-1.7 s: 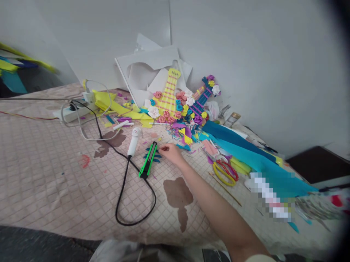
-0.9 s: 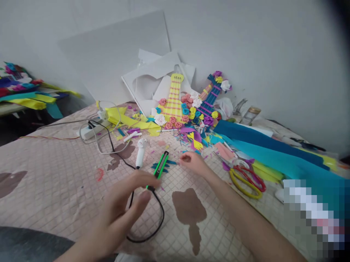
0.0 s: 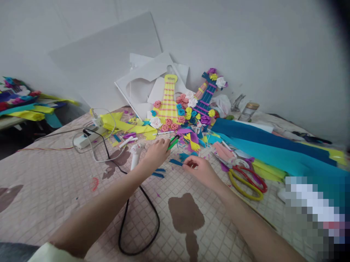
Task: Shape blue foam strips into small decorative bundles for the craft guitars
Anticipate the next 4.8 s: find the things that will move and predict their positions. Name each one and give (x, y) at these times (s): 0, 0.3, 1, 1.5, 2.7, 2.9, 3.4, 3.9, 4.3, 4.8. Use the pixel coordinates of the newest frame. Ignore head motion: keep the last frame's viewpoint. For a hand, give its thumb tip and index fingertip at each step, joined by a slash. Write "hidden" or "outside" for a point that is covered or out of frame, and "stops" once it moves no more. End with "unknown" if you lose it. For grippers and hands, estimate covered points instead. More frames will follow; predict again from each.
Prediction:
green utility knife: (172, 143) (172, 150) (165, 150) stops
bundle of blue foam strips: (177, 162) (183, 161) (179, 164) (179, 165) (176, 163) (175, 162) (176, 165) (162, 151) stops
left hand: (168, 151)/(169, 145) (171, 151)/(175, 148) (173, 169)/(174, 167) (173, 171)/(175, 168) (176, 169)/(178, 169) (174, 168)/(176, 169) (176, 170)/(178, 171) (162, 154)/(163, 157) stops
right hand: (184, 166)/(184, 167) (189, 165)/(189, 166) (188, 169)/(187, 169) (187, 169)/(185, 168) (186, 171)/(181, 156) (185, 172)/(182, 155) (185, 170)/(181, 165) (176, 169)/(173, 166) (161, 178)/(160, 178) (168, 179)/(166, 181)

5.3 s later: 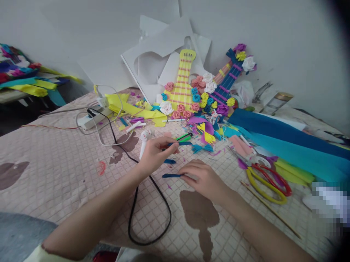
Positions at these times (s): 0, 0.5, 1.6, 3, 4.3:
bundle of blue foam strips: (180, 144) (187, 157) (191, 156) stops
left hand: (179, 145)/(178, 148) (184, 160)/(189, 160) (189, 159)/(190, 156) (186, 159)/(186, 152) (188, 156)/(188, 159)
right hand: (181, 175)/(177, 175) (200, 160)/(197, 161) (200, 160)/(197, 159) (204, 157)/(203, 151) (204, 157)/(203, 152)

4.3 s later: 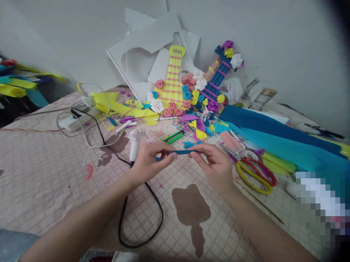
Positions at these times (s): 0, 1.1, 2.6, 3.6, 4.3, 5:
bundle of blue foam strips: (182, 152) (177, 143) (185, 152) (186, 150) (187, 153) (186, 157)
blue foam strip: (158, 159) hidden (190, 158) hidden hidden hidden
left hand: (177, 154)/(178, 157) (168, 147)/(169, 147) (178, 157)/(180, 155) (178, 155)/(178, 156) (181, 161)/(182, 161) (184, 157)/(186, 165)
right hand: (194, 154)/(192, 149) (167, 159)/(165, 160) (199, 157)/(192, 156) (199, 152)/(196, 152) (198, 153)/(197, 144) (198, 154)/(192, 148)

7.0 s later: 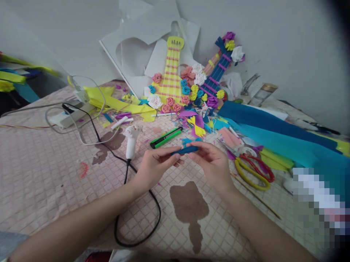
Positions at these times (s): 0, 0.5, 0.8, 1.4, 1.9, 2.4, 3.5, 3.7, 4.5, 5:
bundle of blue foam strips: (186, 151) (187, 151) (186, 151) (185, 153) (185, 152) (186, 155) (184, 156) stops
left hand: (182, 157)/(183, 150) (182, 159)/(182, 151) (181, 160)/(181, 151) (183, 160)/(182, 152) (182, 156)/(182, 151) (181, 158)/(183, 158) (180, 161)/(183, 158) (182, 163)/(184, 157) (180, 162)/(184, 159) (181, 163)/(182, 157)
right hand: (190, 154)/(192, 145) (194, 152)/(199, 144) (196, 152)/(202, 149) (195, 153)/(196, 148) (191, 153)/(192, 148) (184, 160)/(186, 147) (184, 160)/(185, 152) (186, 160)/(186, 157) stops

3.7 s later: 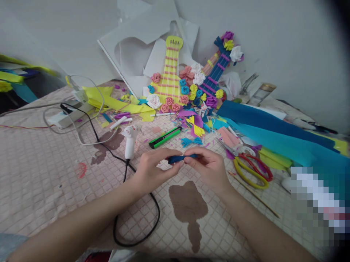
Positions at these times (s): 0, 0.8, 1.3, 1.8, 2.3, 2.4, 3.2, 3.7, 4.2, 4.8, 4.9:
bundle of blue foam strips: (182, 158) (183, 157) (183, 157) (181, 157) (182, 157) (181, 155) (195, 186) (194, 177) (192, 179) (185, 157) (181, 151)
roll of clear tape: (245, 151) (245, 151) (245, 151) (244, 149) (243, 149) (244, 147) (199, 164) (191, 155) (189, 159) (206, 165) (201, 167)
left hand: (181, 163)/(182, 157) (179, 161)/(183, 158) (179, 162)/(181, 156) (176, 160)/(178, 162) (178, 162)/(178, 162) (178, 161)/(178, 161) (186, 188)/(191, 188) (184, 179)/(192, 178) (186, 180)/(190, 182) (180, 161)/(180, 161) (176, 156)/(175, 156)
right hand: (184, 159)/(185, 157) (185, 158)/(186, 156) (185, 158)/(186, 156) (206, 144)/(202, 140) (242, 145)/(243, 142) (241, 144)/(243, 141) (200, 160)/(200, 154) (208, 155)/(202, 155) (202, 158)/(201, 163) (208, 154)/(208, 156) (206, 158)/(206, 160)

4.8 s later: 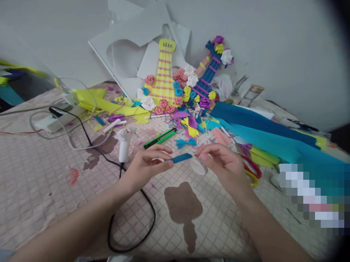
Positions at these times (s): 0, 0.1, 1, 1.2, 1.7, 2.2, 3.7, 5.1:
bundle of blue foam strips: (178, 159) (175, 153) (177, 159) (178, 161) (179, 163) (180, 165) (183, 168) (178, 162)
roll of clear tape: (198, 167) (194, 169) (182, 190) (183, 189) (181, 193) (184, 193) (184, 194) (177, 175)
left hand: (174, 163)/(174, 164) (170, 158)/(169, 158) (174, 163)/(173, 164) (175, 166)/(173, 166) (176, 168)/(175, 169) (178, 171)/(177, 172) (182, 175)/(183, 176) (177, 164)/(179, 167)
right hand: (201, 156)/(201, 157) (199, 160)/(199, 161) (181, 171)/(187, 164) (181, 170)/(193, 166) (180, 171)/(195, 163) (182, 172)/(194, 163) (183, 173)/(195, 164) (175, 178)/(176, 163)

